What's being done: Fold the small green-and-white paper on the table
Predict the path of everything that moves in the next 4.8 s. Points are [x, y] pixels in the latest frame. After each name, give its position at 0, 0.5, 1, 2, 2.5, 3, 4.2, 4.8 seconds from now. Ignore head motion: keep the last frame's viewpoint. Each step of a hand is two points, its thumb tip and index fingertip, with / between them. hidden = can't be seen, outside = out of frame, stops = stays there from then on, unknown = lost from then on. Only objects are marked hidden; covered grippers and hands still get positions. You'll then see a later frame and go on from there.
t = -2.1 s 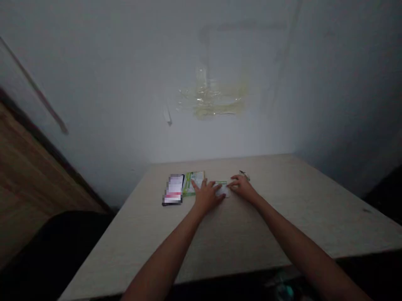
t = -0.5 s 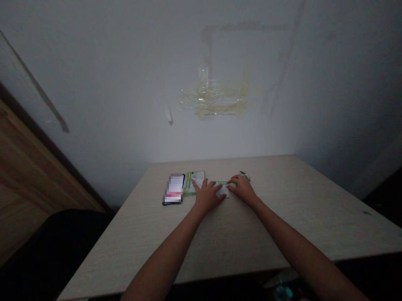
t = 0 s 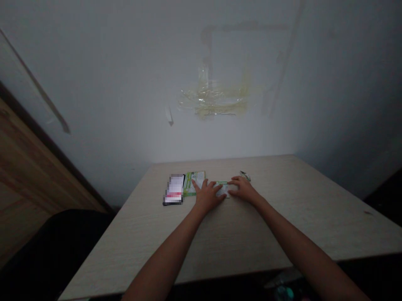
left hand: [226, 196]/[223, 186] [225, 195]/[223, 186] [224, 196]/[222, 187] [222, 193]/[220, 193] [220, 195]/[216, 178] [218, 195]/[218, 188] [221, 200]/[220, 191] [221, 196]/[220, 192]
right hand: [229, 192]/[228, 184] [230, 198]/[228, 185] [229, 198]/[225, 192] [226, 195]/[226, 195] [229, 190]/[224, 183] [235, 191]/[228, 187] [230, 197]/[224, 190] [229, 194]/[226, 193]

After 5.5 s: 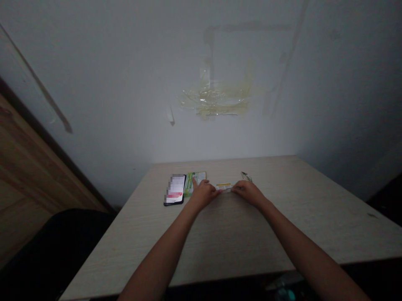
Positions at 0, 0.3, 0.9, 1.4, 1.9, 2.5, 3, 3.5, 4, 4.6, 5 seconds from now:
left hand: [221, 191]/[218, 194] [222, 190]/[218, 190] [219, 190]/[220, 185] [220, 191]/[221, 191] [220, 191]/[222, 191] [226, 198]/[229, 198] [222, 194]/[225, 192] stops
right hand: [232, 189]/[232, 191] [232, 188]/[232, 188] [231, 188]/[231, 184] [229, 192]/[227, 190] [228, 193]/[225, 191] [233, 189]/[228, 186] [233, 190]/[226, 187] stops

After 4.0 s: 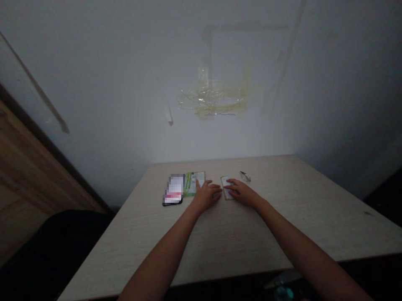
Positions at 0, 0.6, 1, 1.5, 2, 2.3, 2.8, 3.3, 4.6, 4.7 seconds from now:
right hand: [230, 192]/[224, 188] [230, 192]/[223, 188] [230, 192]/[223, 188] [230, 192]/[223, 188] [229, 192]/[225, 186] [229, 193]/[225, 188] [229, 193]/[225, 188] [232, 186]/[228, 186] [233, 185]/[232, 187] [233, 185]/[232, 187]

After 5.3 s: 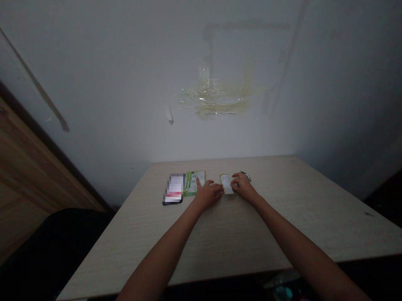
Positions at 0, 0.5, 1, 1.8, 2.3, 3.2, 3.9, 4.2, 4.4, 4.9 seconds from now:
right hand: [232, 184]/[231, 185] [232, 186]/[231, 186] [234, 189]/[231, 187] [235, 196]/[231, 188] [236, 199]/[231, 188] [233, 189]/[231, 187] [232, 197]/[231, 188] stops

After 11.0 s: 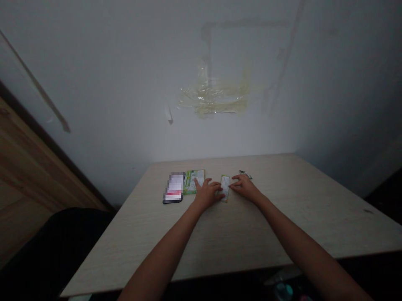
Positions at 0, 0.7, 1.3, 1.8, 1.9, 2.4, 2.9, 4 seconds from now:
right hand: [232, 187]/[231, 187] [233, 181]/[230, 180] [232, 182]/[230, 179] [231, 189]/[230, 190] [231, 188]/[230, 188] [230, 182]/[228, 181] [230, 182]/[227, 178] [229, 184]/[227, 183]

